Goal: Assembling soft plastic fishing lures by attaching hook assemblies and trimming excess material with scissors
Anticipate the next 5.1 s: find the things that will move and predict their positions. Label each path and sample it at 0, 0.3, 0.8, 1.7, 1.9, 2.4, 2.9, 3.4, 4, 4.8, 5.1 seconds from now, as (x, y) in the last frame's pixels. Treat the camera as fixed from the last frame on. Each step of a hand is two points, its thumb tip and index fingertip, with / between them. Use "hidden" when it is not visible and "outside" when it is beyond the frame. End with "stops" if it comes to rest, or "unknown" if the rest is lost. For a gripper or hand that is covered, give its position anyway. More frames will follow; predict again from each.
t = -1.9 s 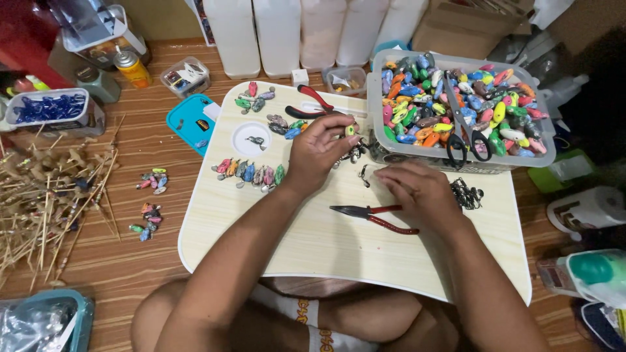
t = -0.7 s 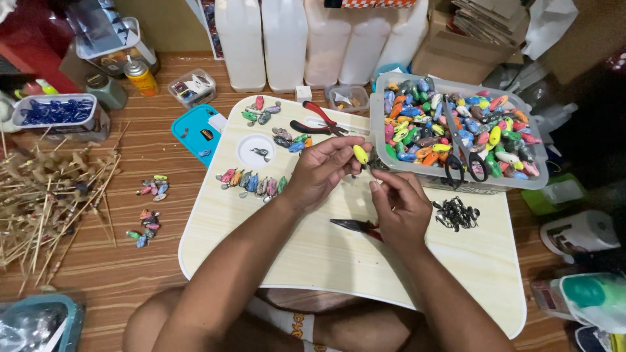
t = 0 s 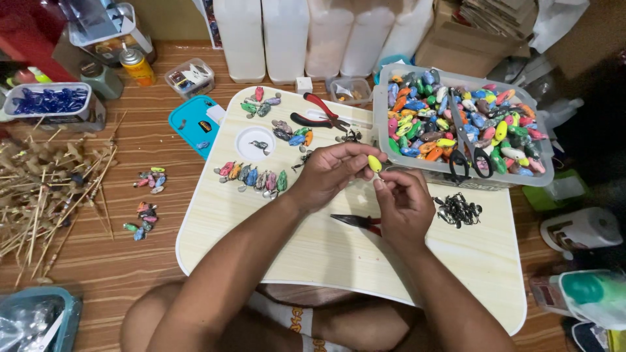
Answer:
left hand: (362, 158)/(378, 150) (363, 162)/(379, 152) (364, 164)/(378, 157) (366, 162)/(376, 157) (354, 151)/(369, 142) (363, 169)/(367, 152) (367, 175)/(367, 155) (367, 162)/(378, 152) (361, 155)/(374, 144) (364, 160)/(378, 151) (368, 166)/(380, 157)
right hand: (376, 181)/(381, 174) (377, 181)/(381, 175) (375, 181)/(377, 176) (376, 180)/(380, 176) (367, 183)/(369, 172) (361, 188)/(366, 182) (360, 191)/(366, 186) (373, 176)/(374, 171) (378, 178)/(378, 165) (377, 180)/(379, 172) (379, 179)/(380, 173)

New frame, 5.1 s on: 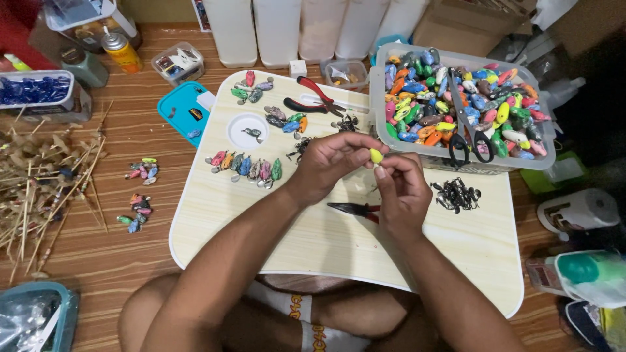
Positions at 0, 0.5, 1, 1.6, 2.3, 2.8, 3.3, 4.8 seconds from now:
metal hook assembly: (373, 190) (373, 188) (373, 187) (373, 188) (366, 192) (367, 194) (346, 212) (364, 196)
left hand: (365, 154)/(378, 144) (363, 153)/(376, 143) (368, 157)/(381, 146) (371, 163)/(382, 156) (371, 162)/(376, 159) (374, 160)/(380, 157) (375, 162)/(364, 143) (381, 175)/(365, 135)
right hand: (377, 168)/(378, 161) (376, 169)/(377, 162) (379, 167)/(380, 162) (379, 168)/(380, 165) (377, 175)/(377, 170) (379, 173)/(378, 170) (362, 177)/(365, 165) (380, 174)/(378, 170)

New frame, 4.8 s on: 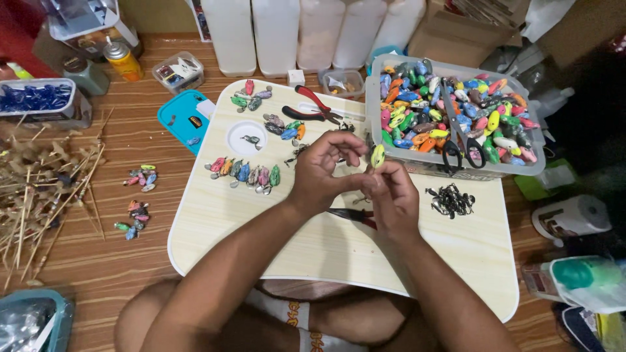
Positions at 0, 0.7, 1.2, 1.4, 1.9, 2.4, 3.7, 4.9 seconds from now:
yellow soft plastic frog lure: (378, 155) (398, 158) (356, 140) (355, 143) (356, 145) (373, 171) (363, 171) (367, 182)
metal hook assembly: (360, 200) (371, 200) (361, 158) (362, 159) (360, 159) hidden (350, 171) (352, 181)
left hand: (376, 180)/(360, 142) (377, 177)/(364, 142) (359, 148)/(351, 132) (362, 151)/(351, 138) (363, 149)/(359, 133) (375, 174)/(381, 164) (369, 176)/(371, 169) (371, 191)/(376, 183)
right hand: (376, 180)/(373, 175) (390, 179)/(387, 173) (361, 174)/(361, 169) (364, 172)/(363, 168) (365, 172)/(363, 169) (381, 173)/(384, 163) (381, 175)/(378, 164) (390, 188)/(389, 188)

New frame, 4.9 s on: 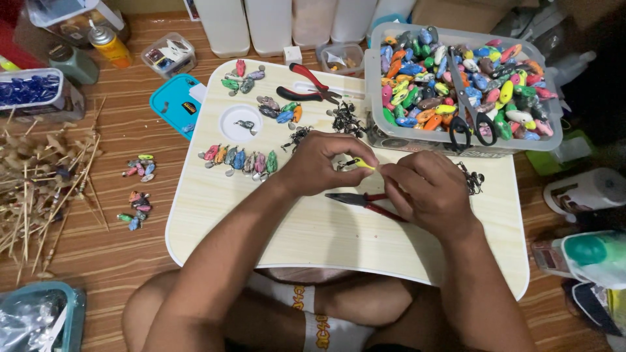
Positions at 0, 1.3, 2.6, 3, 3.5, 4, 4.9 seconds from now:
yellow soft plastic frog lure: (364, 164) (377, 147) (383, 152) (387, 151) (389, 150) (384, 152) (378, 154)
metal hook assembly: (347, 164) (371, 141) (372, 156) (374, 154) (382, 158) (379, 161) hidden
left hand: (368, 173)/(373, 165) (362, 145)/(367, 132) (365, 153)/(373, 145) (370, 148)/(374, 145) (370, 155)/(377, 149) (372, 156)/(379, 135) (370, 151)/(376, 148)
right hand: (388, 170)/(387, 169) (380, 154)/(381, 138) (384, 154)/(382, 141) (399, 153)/(399, 146) (410, 144)/(412, 141) (395, 150)/(395, 143) (388, 153)/(384, 148)

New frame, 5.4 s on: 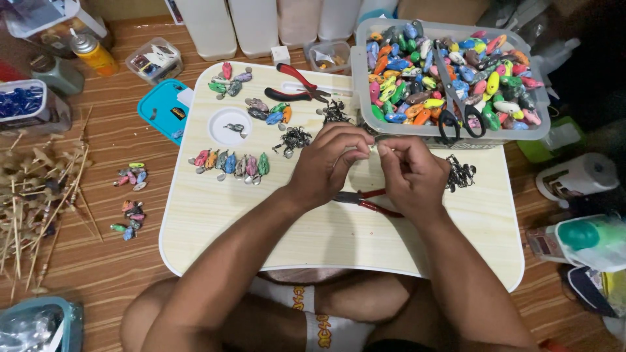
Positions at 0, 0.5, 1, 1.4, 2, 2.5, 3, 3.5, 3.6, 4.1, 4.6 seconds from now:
yellow soft plastic frog lure: (372, 147) (367, 157) (367, 159) (345, 141) (357, 137) (363, 155) (368, 150) stops
metal hook assembly: hidden (364, 167) (347, 159) (335, 153) hidden hidden hidden hidden hidden hidden hidden
left hand: (364, 148)/(367, 150) (365, 151)/(366, 148) (369, 167)/(356, 148) (353, 144)/(337, 139) (356, 143)/(340, 132) (356, 149)/(365, 143) (358, 146)/(366, 132) (362, 154)/(369, 137) (362, 155)/(369, 138) (354, 149)/(363, 128) (352, 150)/(364, 129)
right hand: (385, 146)/(383, 144) (385, 145)/(384, 141) (376, 145)/(370, 140) (363, 173)/(361, 175) (369, 153)/(366, 149) (378, 152)/(372, 150) (377, 156)/(378, 143) (379, 157)/(383, 141) (380, 156)/(384, 140) (374, 161)/(383, 146) (369, 164)/(382, 151)

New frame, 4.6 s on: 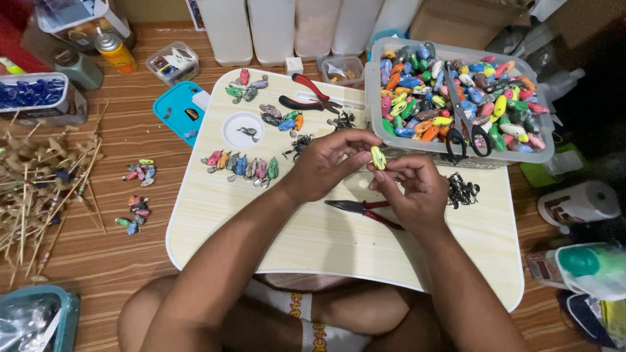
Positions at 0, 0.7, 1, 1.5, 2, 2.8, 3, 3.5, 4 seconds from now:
yellow soft plastic frog lure: (378, 157) (366, 154) (364, 149) (365, 148) (364, 147) (380, 150) (381, 151) (383, 155) (378, 156)
left hand: (366, 159)/(378, 140) (372, 167)/(370, 146) (371, 164)/(368, 128) (370, 163)/(365, 121) (370, 162)/(361, 117) (369, 153)/(377, 139) (373, 158)/(377, 142) (376, 160)/(377, 146) (374, 162)/(371, 147)
right hand: (380, 174)/(393, 162) (384, 209)/(383, 189) (378, 222)/(379, 197) (378, 222)/(378, 197) (380, 217)/(378, 194) (391, 158)/(389, 144) (396, 160)/(393, 145) (388, 165)/(393, 144) (385, 163)/(393, 152)

